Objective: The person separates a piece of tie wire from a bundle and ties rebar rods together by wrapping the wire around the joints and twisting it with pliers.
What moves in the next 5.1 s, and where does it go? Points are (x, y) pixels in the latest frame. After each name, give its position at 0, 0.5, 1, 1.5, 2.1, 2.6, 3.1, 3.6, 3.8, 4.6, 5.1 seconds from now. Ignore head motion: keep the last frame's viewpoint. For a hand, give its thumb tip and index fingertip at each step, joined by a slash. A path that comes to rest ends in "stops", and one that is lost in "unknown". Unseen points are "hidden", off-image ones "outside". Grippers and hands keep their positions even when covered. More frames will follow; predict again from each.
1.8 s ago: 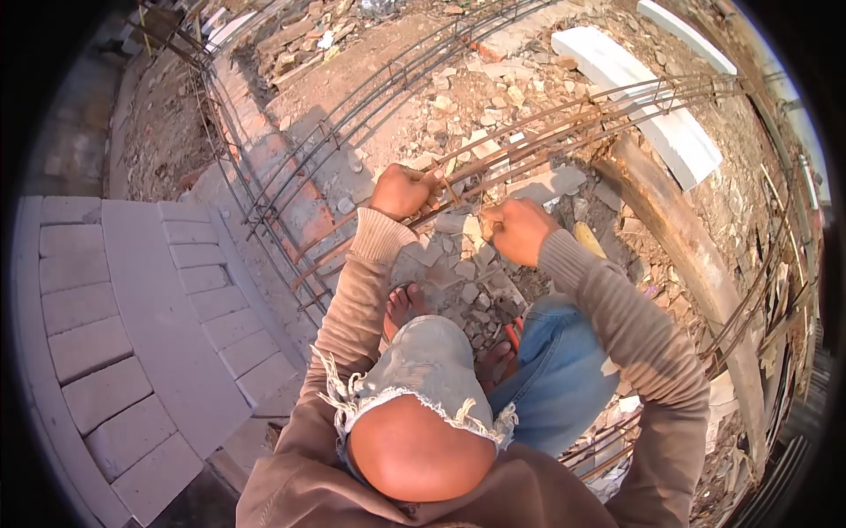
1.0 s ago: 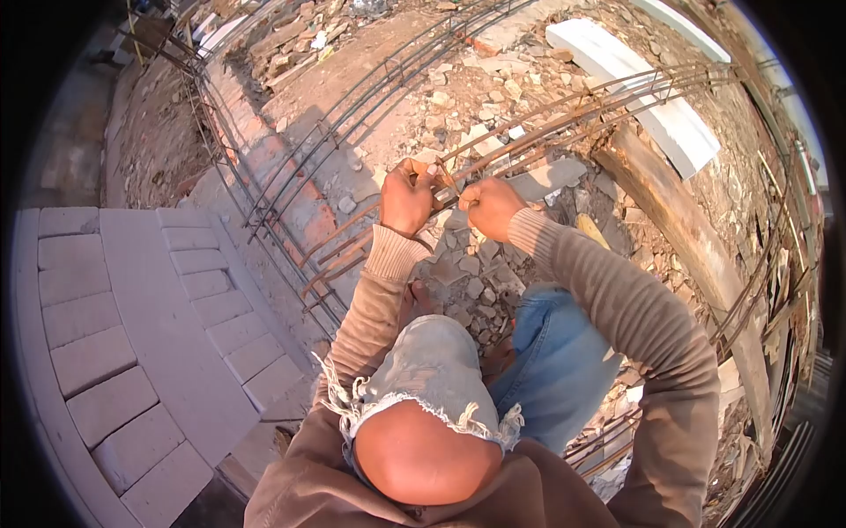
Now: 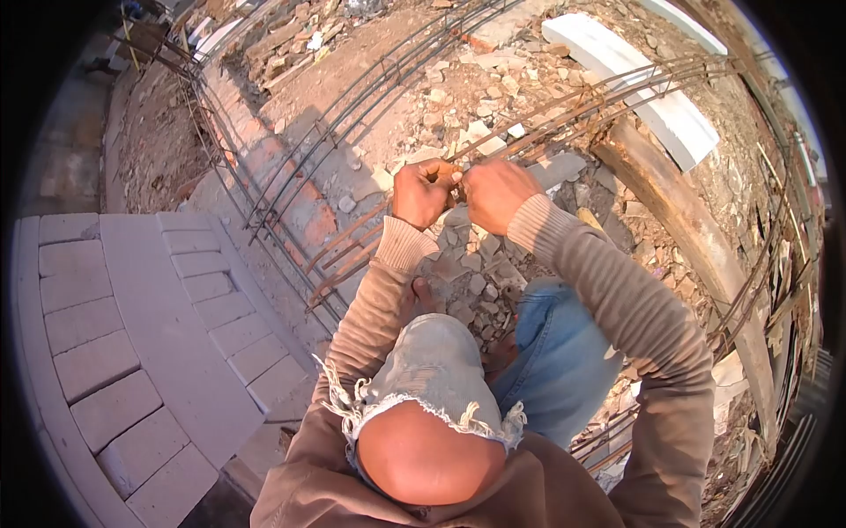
orange-handled pliers: (521, 318) (521, 318) (521, 318) (521, 318) (521, 318) (521, 318) (521, 318) (521, 318) (521, 318) (518, 320) (568, 175)
rusty rebar cage: (522, 143) (522, 143) (532, 131) (568, 123) (549, 135) (545, 131) (532, 145) (502, 155) (495, 151) (480, 157) (482, 157)
left hand: (455, 175)/(459, 176) (456, 173)/(459, 174) (458, 184)/(453, 182) (460, 191)/(456, 179) (465, 182)/(456, 179) (456, 193)/(454, 179) (466, 185)/(456, 182) (463, 184)/(457, 179) (462, 186)/(452, 181) (456, 189)/(449, 186) (455, 190)/(449, 189)
right hand: (481, 199)/(483, 195) (477, 197)/(478, 191) (478, 160)/(479, 159) (474, 145)/(487, 123) (475, 207)/(466, 181) (474, 192)/(480, 195) (593, 131)/(584, 118) (515, 349)/(512, 346) (513, 347)/(510, 343) (527, 341)/(522, 334) (592, 188)/(586, 160)

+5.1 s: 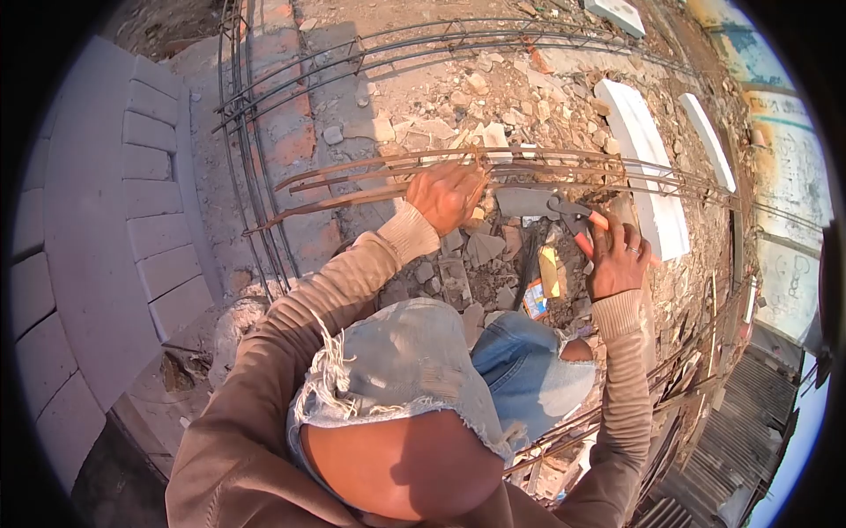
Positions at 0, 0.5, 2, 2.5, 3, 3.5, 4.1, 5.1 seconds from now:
orange-handled pliers: (582, 226) (543, 177) (531, 201) (536, 204) (530, 216) (534, 243) (532, 235) (541, 217)
rusty rebar cage: (522, 169) (509, 164) (494, 164) (514, 171) (518, 169) (528, 172) (519, 172) (532, 166)
left hand: (478, 183)/(474, 179) (471, 187)/(477, 174) (473, 187)/(476, 176) (477, 189)/(471, 181) (473, 195)/(473, 186) (472, 198)/(475, 189) (474, 193)/(472, 185) (470, 211)/(481, 182)
right hand: (593, 245)/(601, 222) (561, 193)/(561, 167) (575, 240)/(568, 205) (576, 228)/(577, 210) (575, 264)/(570, 225) (542, 301)/(555, 273) (539, 291)/(553, 255) (569, 245)/(575, 212)

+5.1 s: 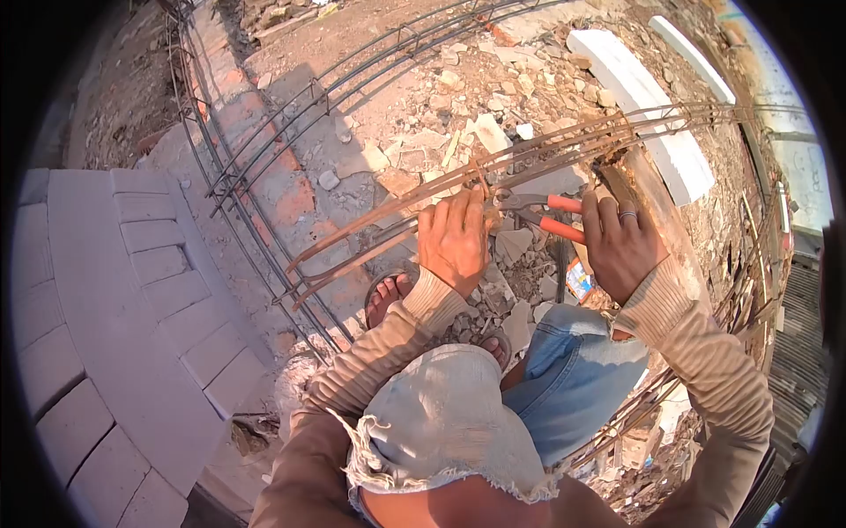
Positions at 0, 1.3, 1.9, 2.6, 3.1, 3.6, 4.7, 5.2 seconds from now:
orange-handled pliers: (553, 214) (560, 240) hidden hidden hidden hidden (434, 233) (438, 228)
rusty rebar cage: (529, 156) (534, 154) (557, 148) (551, 146) (564, 153) (536, 151) (545, 146) (531, 146)
left hand: (481, 223)/(482, 190) (459, 213)/(472, 178) (457, 177)/(446, 172) (480, 139)/(462, 161) (482, 144)/(466, 165) (430, 189)/(410, 191) (358, 245)/(347, 236) (361, 244)/(349, 243)
right hand: (591, 230)/(587, 194) (575, 267)/(582, 253) (554, 299)/(560, 292) (563, 257)/(562, 258) (545, 289)/(555, 278) (499, 315)/(501, 292) (457, 271)/(437, 253) (446, 247)/(424, 236)

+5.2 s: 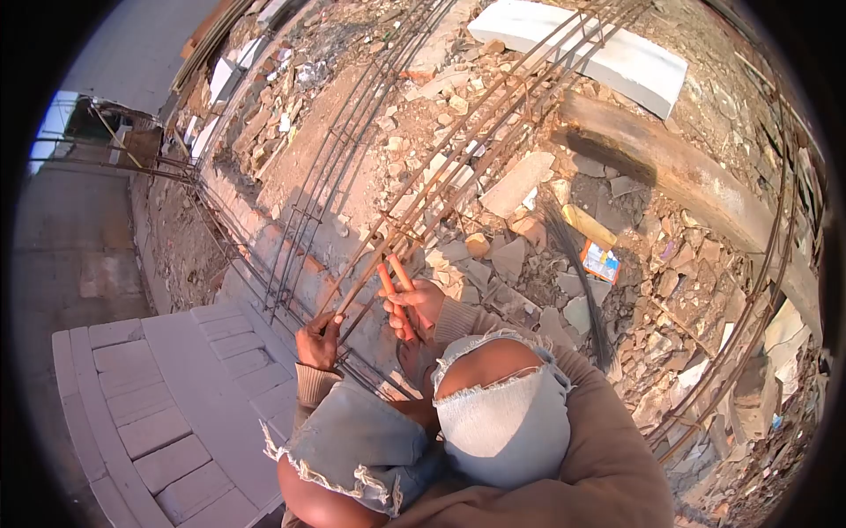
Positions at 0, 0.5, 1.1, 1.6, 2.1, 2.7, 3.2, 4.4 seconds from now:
orange-handled pliers: (397, 284) (398, 278) (467, 318) hidden hidden hidden (531, 309) (427, 189)
rusty rebar cage: (449, 172) (445, 156) (439, 160) (451, 165) (475, 116) (452, 181) (432, 241) (420, 206)
left hand: (339, 317)/(337, 319) (327, 311)/(328, 314) (352, 191)/(367, 219) (376, 201)/(372, 222) (378, 214)/(374, 239) (425, 254)/(405, 239) (416, 249)/(413, 244) (425, 250)/(405, 255)
right hand: (387, 300)/(379, 296) (395, 303)/(387, 297) (478, 351)/(472, 338) (512, 278)/(543, 250) (436, 161)/(430, 141) (517, 271)/(530, 251) (548, 326)/(552, 301) (450, 162)/(441, 154)

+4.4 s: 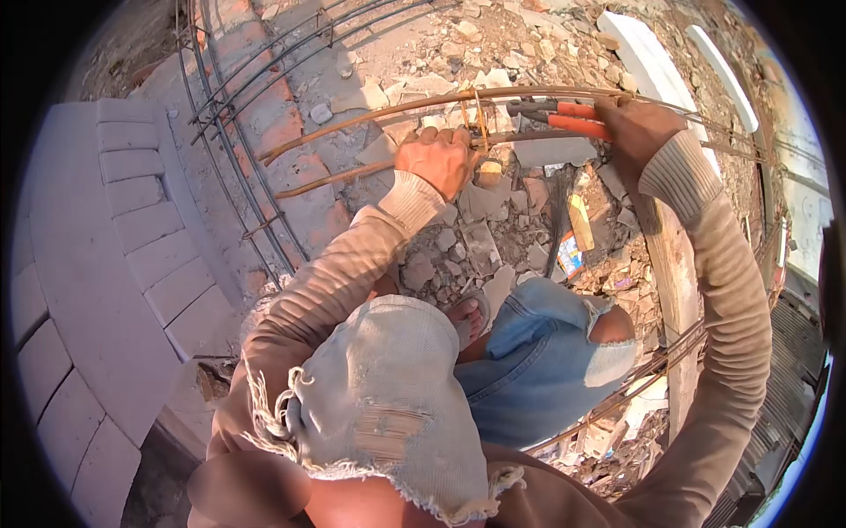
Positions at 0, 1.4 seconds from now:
orange-handled pliers: (563, 117) (541, 171)
rusty rebar cage: (516, 115) (545, 110)
right hand: (619, 128)/(613, 113) (571, 224)/(585, 203)

